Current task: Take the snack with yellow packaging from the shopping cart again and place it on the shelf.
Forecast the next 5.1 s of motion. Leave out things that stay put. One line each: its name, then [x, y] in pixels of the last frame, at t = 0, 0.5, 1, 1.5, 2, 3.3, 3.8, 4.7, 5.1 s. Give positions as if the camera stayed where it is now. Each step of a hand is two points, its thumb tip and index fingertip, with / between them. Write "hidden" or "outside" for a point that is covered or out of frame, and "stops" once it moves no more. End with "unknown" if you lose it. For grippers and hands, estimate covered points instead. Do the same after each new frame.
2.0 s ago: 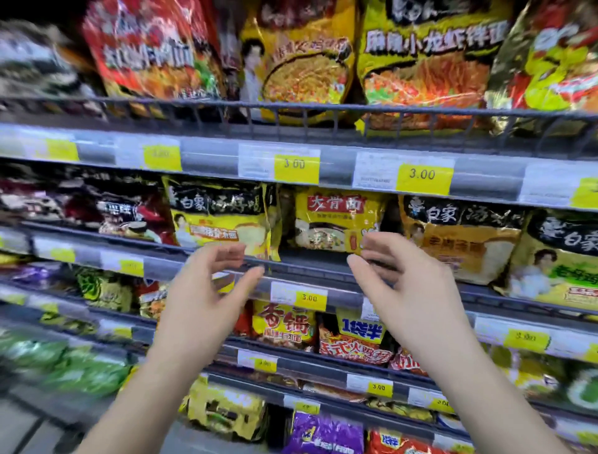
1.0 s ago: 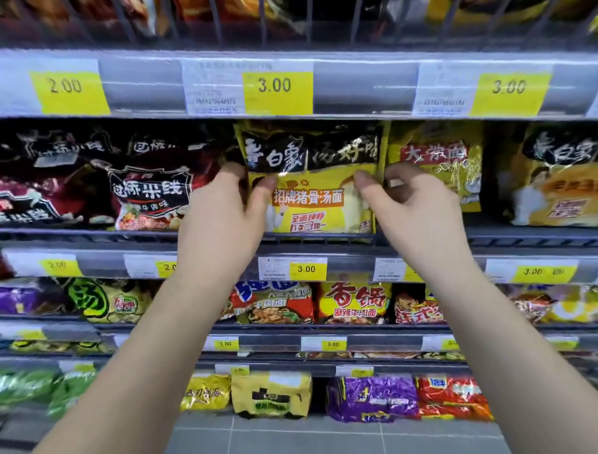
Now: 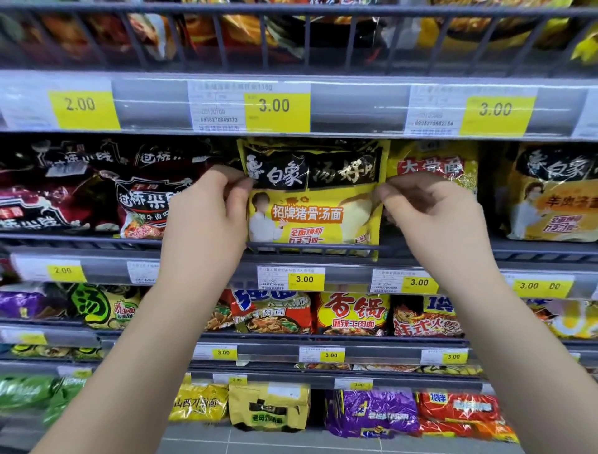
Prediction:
left hand: [244, 176]/[251, 177] [234, 184]/[241, 185] [269, 207]/[240, 199] [283, 223]/[256, 212] [241, 187]/[212, 166] unknown
right hand: [384, 184]/[379, 187] [385, 189]/[383, 195] [383, 197]/[395, 190] [368, 218]/[380, 205] [359, 184]/[370, 144] unknown

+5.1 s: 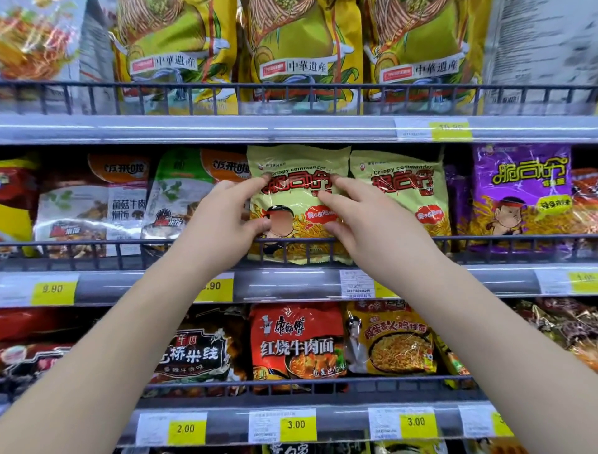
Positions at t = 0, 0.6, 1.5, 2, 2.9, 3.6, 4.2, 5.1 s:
light green crispy noodle snack packet: [404, 199] [404, 199] [403, 202] [405, 204] [416, 205] [448, 201] stops
purple crispy noodle snack packet: [522, 197] [522, 197] [522, 197] [522, 197] [522, 197] [497, 200] stops
left hand: [269, 218]/[267, 171] [302, 225]/[286, 174] [407, 215]/[385, 187] [397, 217]/[380, 191] [381, 223]/[379, 185] [510, 226]/[479, 196] [502, 222]/[481, 189] [470, 226]/[465, 188]
right hand: [330, 219]/[322, 187] [361, 213]/[357, 181] [443, 203]/[433, 172] [439, 214]/[438, 180] [421, 223]/[439, 195] [555, 222]/[552, 180] [547, 213]/[547, 174] [538, 220]/[529, 185]

